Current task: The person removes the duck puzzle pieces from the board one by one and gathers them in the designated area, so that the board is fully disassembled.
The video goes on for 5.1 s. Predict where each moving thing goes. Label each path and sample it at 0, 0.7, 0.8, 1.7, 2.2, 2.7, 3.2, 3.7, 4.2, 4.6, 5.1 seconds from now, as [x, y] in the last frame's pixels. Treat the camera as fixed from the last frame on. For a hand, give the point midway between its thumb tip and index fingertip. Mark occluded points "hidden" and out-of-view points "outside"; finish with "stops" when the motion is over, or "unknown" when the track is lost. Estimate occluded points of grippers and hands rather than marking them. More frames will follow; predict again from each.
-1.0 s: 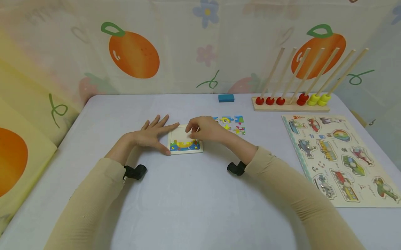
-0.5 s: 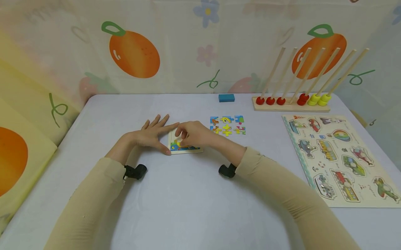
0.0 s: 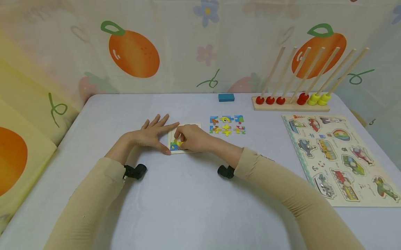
blue and green corner puzzle piece: [175, 146] [175, 146] [175, 146] [175, 146] [175, 146] [174, 145] [174, 140] [185, 133] [199, 129] [207, 129] [212, 133]
thin wooden toothpick: [179, 138] [179, 138] [179, 138] [178, 137] [177, 135] [176, 134] [177, 130] [194, 123] [208, 121] [217, 120] hidden
right hand: [174, 143] [174, 144] [174, 145] [174, 144] [172, 143] [171, 140] [172, 136] [182, 130] [197, 126] [205, 126] [209, 130]

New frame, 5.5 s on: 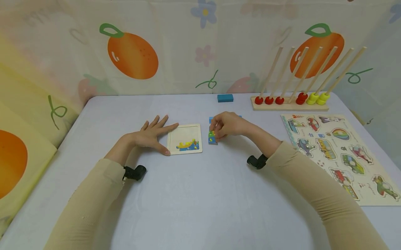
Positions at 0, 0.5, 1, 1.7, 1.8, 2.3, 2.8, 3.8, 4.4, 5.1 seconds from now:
thin wooden toothpick: hidden hidden hidden hidden hidden [209, 133] [198, 136] [186, 138] stops
right hand: [210, 134] [211, 135] [210, 137] [210, 136] [209, 136] [204, 136] [194, 138] [182, 145] stops

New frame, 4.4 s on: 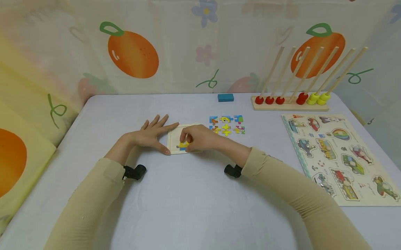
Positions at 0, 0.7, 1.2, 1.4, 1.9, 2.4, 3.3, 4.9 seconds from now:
yellow duck belly puzzle piece: [184, 146] [184, 146] [183, 146] [184, 145] [183, 144] [183, 140] [206, 131] [226, 141]
thin wooden toothpick: [186, 138] [186, 137] [186, 137] [185, 138] [187, 136] [193, 129] [217, 120] [229, 129]
right hand: [181, 146] [181, 146] [182, 146] [181, 146] [180, 144] [181, 137] [203, 128] [223, 137]

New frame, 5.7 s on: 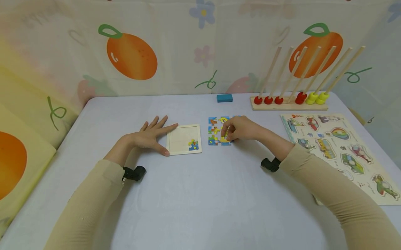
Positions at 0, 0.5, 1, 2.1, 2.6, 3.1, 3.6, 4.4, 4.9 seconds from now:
thin wooden toothpick: [227, 131] [225, 131] [218, 132] [200, 133] [196, 135] [196, 138] [195, 138] [196, 137] [201, 130]
right hand: [221, 138] [220, 137] [213, 136] [190, 142] [187, 144] [188, 145] [187, 145] [187, 145] [190, 137]

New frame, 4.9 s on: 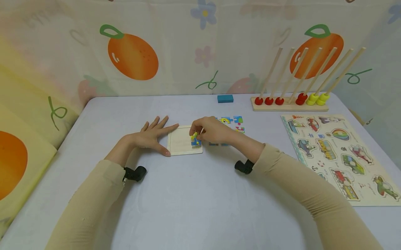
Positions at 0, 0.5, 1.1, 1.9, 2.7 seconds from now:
blue and yellow corner puzzle piece: [195, 141] [204, 138] [221, 135] [238, 140] hidden
thin wooden toothpick: [202, 131] [211, 128] [230, 126] [246, 129] hidden
right hand: [191, 137] [199, 134] [217, 132] [233, 136] unknown

